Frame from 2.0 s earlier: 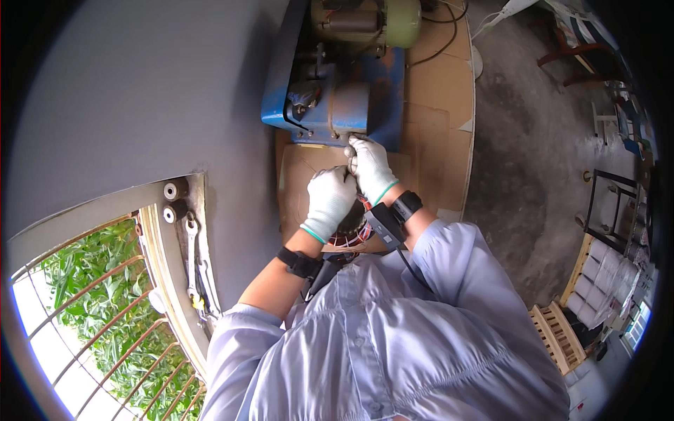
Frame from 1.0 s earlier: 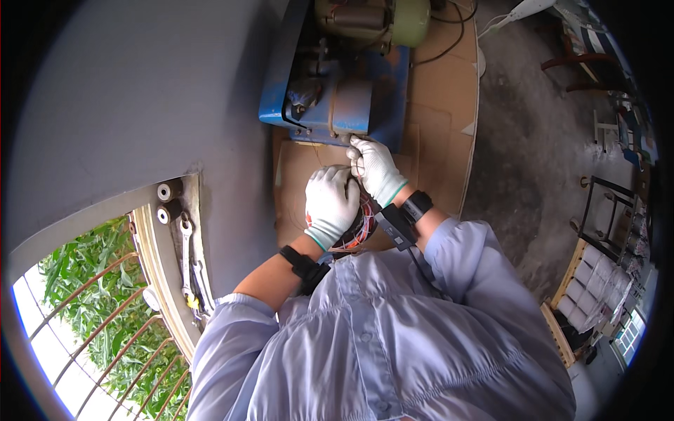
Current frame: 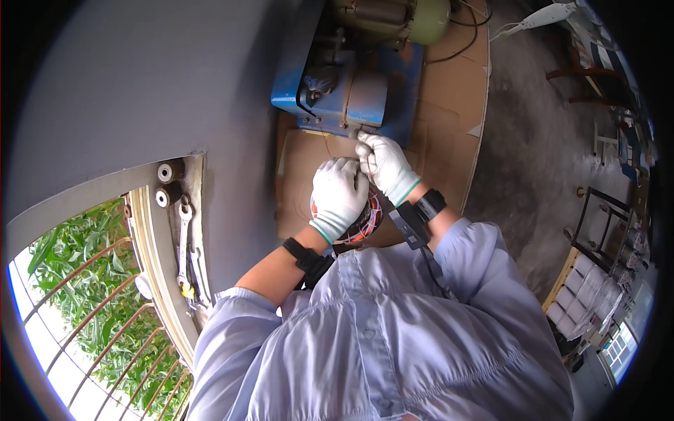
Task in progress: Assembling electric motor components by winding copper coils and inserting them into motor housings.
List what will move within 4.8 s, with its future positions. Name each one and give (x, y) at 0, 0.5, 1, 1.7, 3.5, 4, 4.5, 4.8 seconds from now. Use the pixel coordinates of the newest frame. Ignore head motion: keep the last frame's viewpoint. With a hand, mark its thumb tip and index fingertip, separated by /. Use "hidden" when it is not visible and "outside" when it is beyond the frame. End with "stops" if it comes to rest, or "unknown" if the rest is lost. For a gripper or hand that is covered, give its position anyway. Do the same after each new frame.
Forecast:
copper-wound motor stator: (349, 212) (350, 213) (350, 211) (351, 213) (347, 204) (349, 206) (347, 186) (347, 188)
left hand: (360, 173)/(356, 172) (360, 173)/(355, 172) (359, 171)/(357, 168) (355, 174)/(352, 173) (331, 202)/(333, 191) (350, 191)/(343, 173) (351, 163)/(343, 146) (350, 165)/(343, 148)
right hand: (360, 132)/(354, 136) (357, 132)/(351, 138) (360, 130)/(356, 134) (367, 176)/(360, 183) (373, 163)/(366, 161) (360, 158)/(357, 152) (364, 128)/(359, 130) (362, 130)/(359, 132)

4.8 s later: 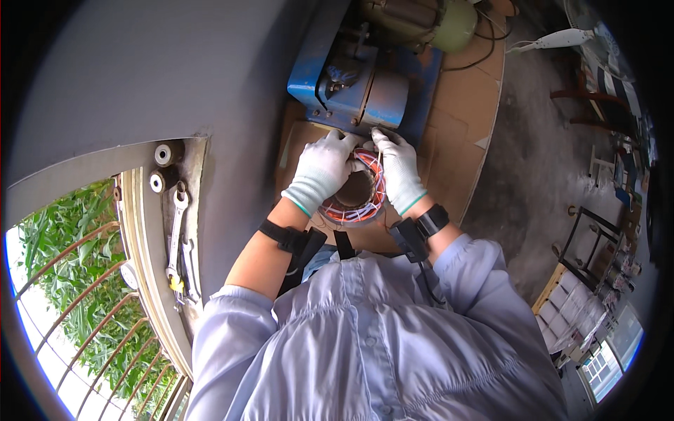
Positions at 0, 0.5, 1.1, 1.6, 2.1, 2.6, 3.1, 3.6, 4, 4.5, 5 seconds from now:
copper-wound motor stator: (353, 186) (352, 181) (355, 205) (348, 206) (352, 205) (351, 205) (352, 205) (358, 206) stops
left hand: (358, 163)/(352, 144) (355, 159)/(350, 138) (361, 186)/(354, 170) (290, 169)/(292, 171) (339, 245)/(336, 242) (268, 190)/(271, 193) (370, 167)/(365, 153) (364, 174)/(362, 168) stops
right hand: (375, 128)/(370, 130) (375, 124)/(370, 125) (382, 165)/(376, 162) (392, 206)/(380, 193) (345, 167)/(339, 166) (327, 174)/(327, 173) (375, 124)/(363, 129) (385, 132)/(377, 134) (375, 131)/(361, 131) (374, 128)/(370, 137) (373, 132)/(365, 137)

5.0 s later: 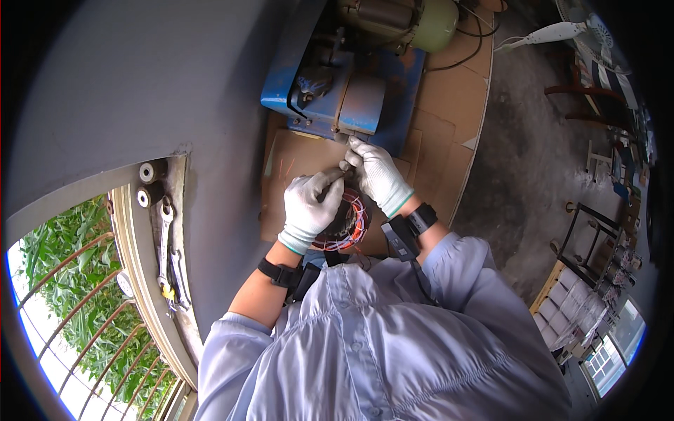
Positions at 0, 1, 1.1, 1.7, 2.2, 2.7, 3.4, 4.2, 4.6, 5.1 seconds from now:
copper-wound motor stator: (338, 216) (329, 211) (329, 211) (339, 211) (334, 211) (337, 210) (336, 200) (341, 192) (366, 183) (369, 172)
left hand: (339, 181)/(339, 178) (295, 199)/(294, 185) (271, 198)/(273, 190) (302, 215)/(316, 208) (309, 169)/(314, 174) (345, 163)/(346, 156) (341, 179)/(330, 161) (351, 171)/(338, 152) (368, 166)/(354, 147) (364, 162)/(353, 143)
right hand: (353, 139)/(345, 145) (349, 234)/(335, 228) (352, 248)/(335, 239) (346, 173)/(346, 173) (373, 194)/(370, 192) (342, 176)/(336, 177) (351, 141)/(344, 137) (358, 132)/(351, 129) (377, 124)/(368, 123) (376, 118)/(366, 118)

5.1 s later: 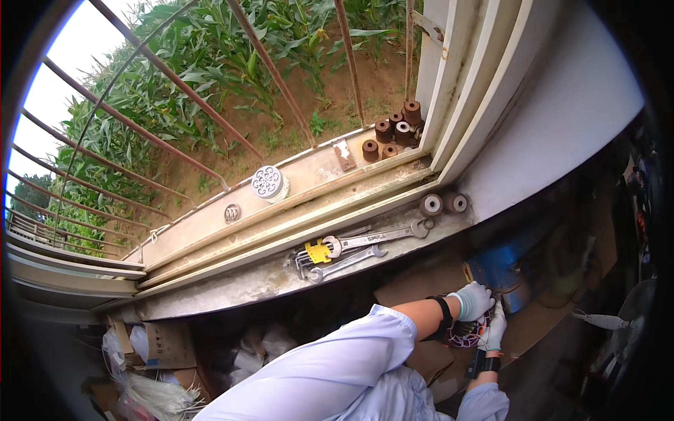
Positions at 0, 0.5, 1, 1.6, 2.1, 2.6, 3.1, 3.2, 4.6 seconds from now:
copper-wound motor stator: (467, 325) (451, 323) (446, 327) (441, 327) (427, 325) (419, 331) (440, 332) (440, 332) (450, 322)
left hand: (479, 320)/(483, 304) (470, 319)/(474, 306) (459, 314)/(470, 291) (438, 294)/(436, 292) (418, 271)/(413, 273) (424, 290)/(422, 298) (451, 319)/(457, 300) (452, 320)/(460, 300) (473, 310)/(472, 297)
right hand: (498, 301)/(491, 296) (491, 304)/(487, 297) (478, 317)/(478, 308) (486, 318)/(481, 307) (464, 311)/(454, 311) (454, 333)/(445, 328) (472, 303)/(470, 297) (472, 302)/(467, 296) (492, 303)/(485, 298)

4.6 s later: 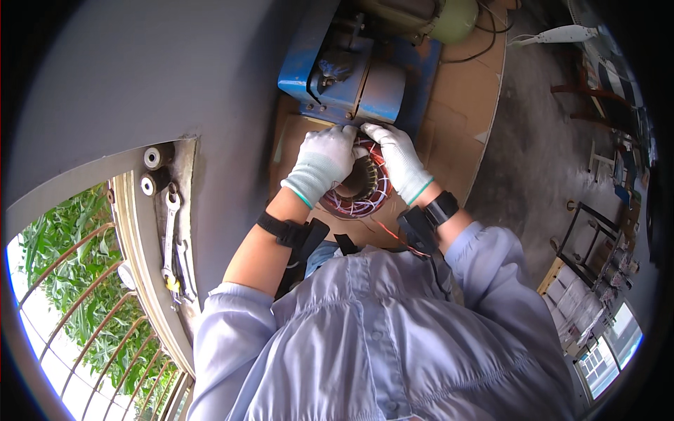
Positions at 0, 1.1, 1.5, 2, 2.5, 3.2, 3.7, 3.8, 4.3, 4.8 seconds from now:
copper-wound motor stator: (354, 180) (356, 173) (353, 180) (345, 195) (346, 196) (345, 192) (314, 199) (310, 197) (353, 228) (510, 266)
left hand: (359, 149)/(346, 136) (364, 144)/(347, 132) (356, 151)/(347, 135) (305, 132)/(315, 131) (300, 110)/(315, 114) (327, 193)/(305, 180) (293, 184)/(281, 173) (286, 185)/(278, 174) (322, 207)/(327, 199) (496, 231)/(500, 228)
right hand: (368, 124)/(359, 125) (371, 122)/(360, 122) (369, 131)/(359, 133) (359, 163)/(352, 159) (421, 191)/(414, 182) (383, 168)/(371, 170) (364, 188)/(359, 190) (356, 188)/(368, 184) (375, 233)/(357, 227) (525, 282)/(508, 276)

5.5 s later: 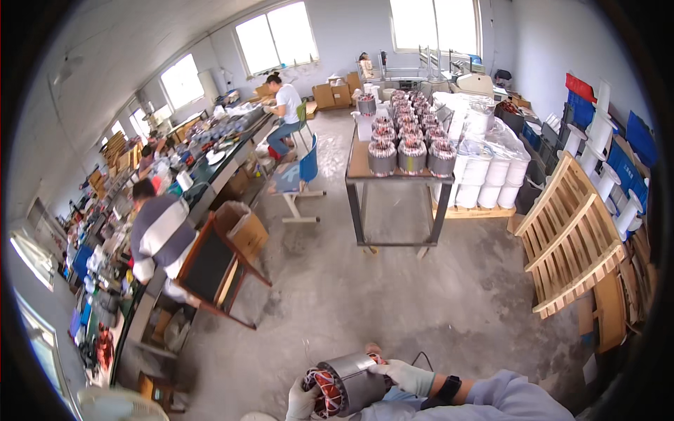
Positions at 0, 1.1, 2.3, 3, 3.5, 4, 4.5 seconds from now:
copper-wound motor stator: (347, 385) (329, 141) (375, 117) (369, 117) (372, 119) (371, 113) (371, 113)
left hand: (322, 386)/(315, 375) (321, 141)/(322, 141) (376, 110)/(378, 109) (374, 110)/(378, 110) (372, 110)/(375, 109) (376, 105)/(371, 104) (369, 104)/(368, 103)
right hand: (367, 369)/(368, 379) (343, 140)/(342, 145) (378, 130)/(382, 135) (366, 130)/(364, 134) (378, 135)/(376, 137) (370, 143)/(368, 149) (369, 134)/(367, 141)

